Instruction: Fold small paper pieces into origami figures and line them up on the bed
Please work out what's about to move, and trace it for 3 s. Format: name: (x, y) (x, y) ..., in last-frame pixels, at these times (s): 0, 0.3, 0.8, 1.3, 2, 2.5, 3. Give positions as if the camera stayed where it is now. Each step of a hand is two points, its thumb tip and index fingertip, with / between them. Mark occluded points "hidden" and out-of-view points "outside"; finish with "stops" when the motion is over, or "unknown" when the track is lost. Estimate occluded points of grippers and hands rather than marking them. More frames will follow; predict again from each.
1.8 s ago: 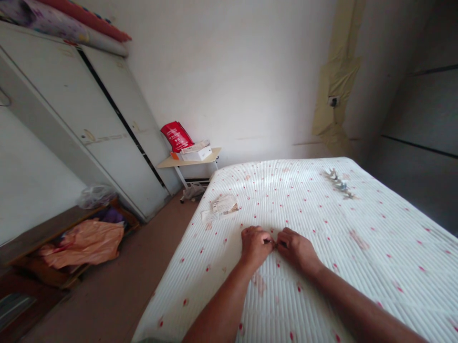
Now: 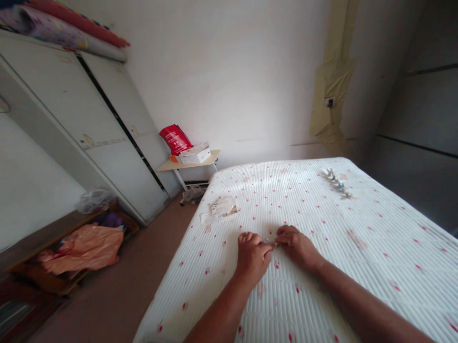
left hand: (269, 250)/(275, 249) (266, 251)/(272, 249) (267, 248)/(270, 248) (266, 246)/(270, 244) stops
right hand: (283, 242)/(274, 247) (291, 238)/(280, 238) (285, 242)/(276, 244) stops

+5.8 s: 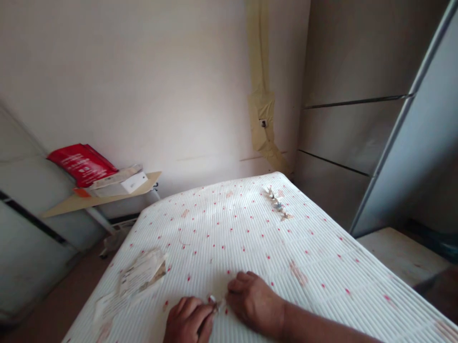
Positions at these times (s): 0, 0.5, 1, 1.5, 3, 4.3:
small folded paper origami figure: (218, 305) (219, 306) (217, 300) (218, 297) (216, 296) (209, 289)
left hand: (213, 314)/(217, 308) (216, 323)/(219, 310) (214, 312)/(218, 312) (211, 304)/(216, 308) (206, 302)/(210, 306) (200, 301)/(207, 308)
right hand: (232, 305)/(237, 308) (242, 274)/(240, 276) (241, 277)/(239, 279) (229, 292)/(223, 296) (226, 290)/(226, 300) (219, 286)/(222, 295)

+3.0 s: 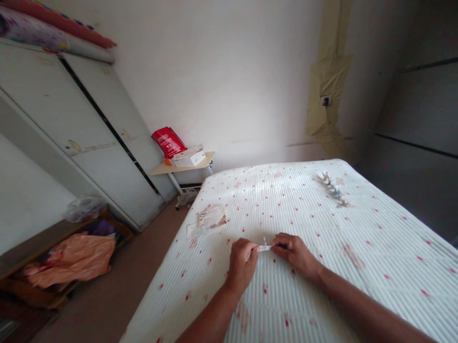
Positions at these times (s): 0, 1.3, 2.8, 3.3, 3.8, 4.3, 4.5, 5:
small folded paper origami figure: (265, 247) (261, 239) (266, 243) (264, 243) (269, 240) (278, 245) (279, 248) (282, 254)
left hand: (257, 248)/(260, 252) (254, 244)/(260, 250) (259, 248)/(263, 248) (254, 246)/(258, 250) (255, 248)/(257, 241) (259, 250)/(262, 249) (262, 252)/(265, 252) (269, 255)/(275, 254)
right hand: (273, 246)/(272, 253) (269, 239)/(270, 247) (272, 245)/(270, 250) (271, 247)/(270, 253) (277, 241)/(275, 246) (285, 248)/(282, 249) (290, 254)/(284, 253) (301, 249)/(296, 251)

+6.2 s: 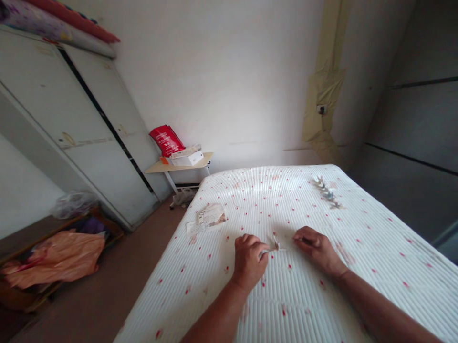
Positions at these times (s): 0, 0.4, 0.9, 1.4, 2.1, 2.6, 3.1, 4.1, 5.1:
small folded paper origami figure: (276, 246) (278, 247) (278, 248) (278, 248) (277, 247) (277, 245) (276, 245) (276, 248) (342, 213)
left hand: (266, 253)/(269, 250) (269, 251)/(273, 253) (272, 254)/(275, 256) (273, 254)/(274, 258) (271, 254)/(273, 251) (270, 251)/(275, 250) (263, 250)/(267, 247) (242, 252)/(246, 252) (244, 253)/(245, 253)
right hand: (296, 240)/(295, 242) (290, 247)/(288, 252) (286, 247)/(285, 254) (286, 247)/(284, 253) (290, 241)/(287, 242) (287, 249)/(283, 253) (293, 242)/(291, 243) (277, 247)/(281, 250) (346, 210)/(347, 216)

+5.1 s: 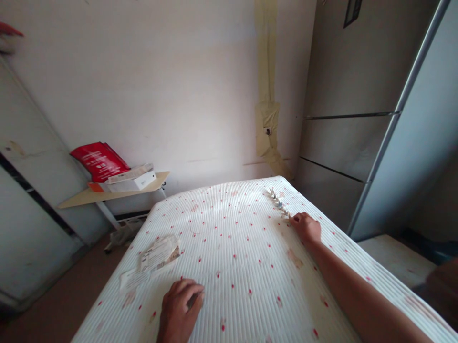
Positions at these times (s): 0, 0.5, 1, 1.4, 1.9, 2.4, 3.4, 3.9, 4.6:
left hand: (201, 293)/(203, 293) (201, 293)/(202, 292) (200, 292)/(203, 293) (200, 292)/(202, 292) (200, 292)/(202, 292) (199, 291)/(204, 292) (169, 282)/(175, 279) (156, 275)/(157, 261) (148, 257)/(155, 251)
right hand: (292, 217)/(294, 222) (290, 218)/(293, 222) (291, 218)/(294, 223) (292, 222)/(295, 223) (303, 235)/(305, 239) (275, 256)/(278, 264) (205, 303)/(202, 277) (211, 298)/(204, 279) (213, 295)/(204, 278)

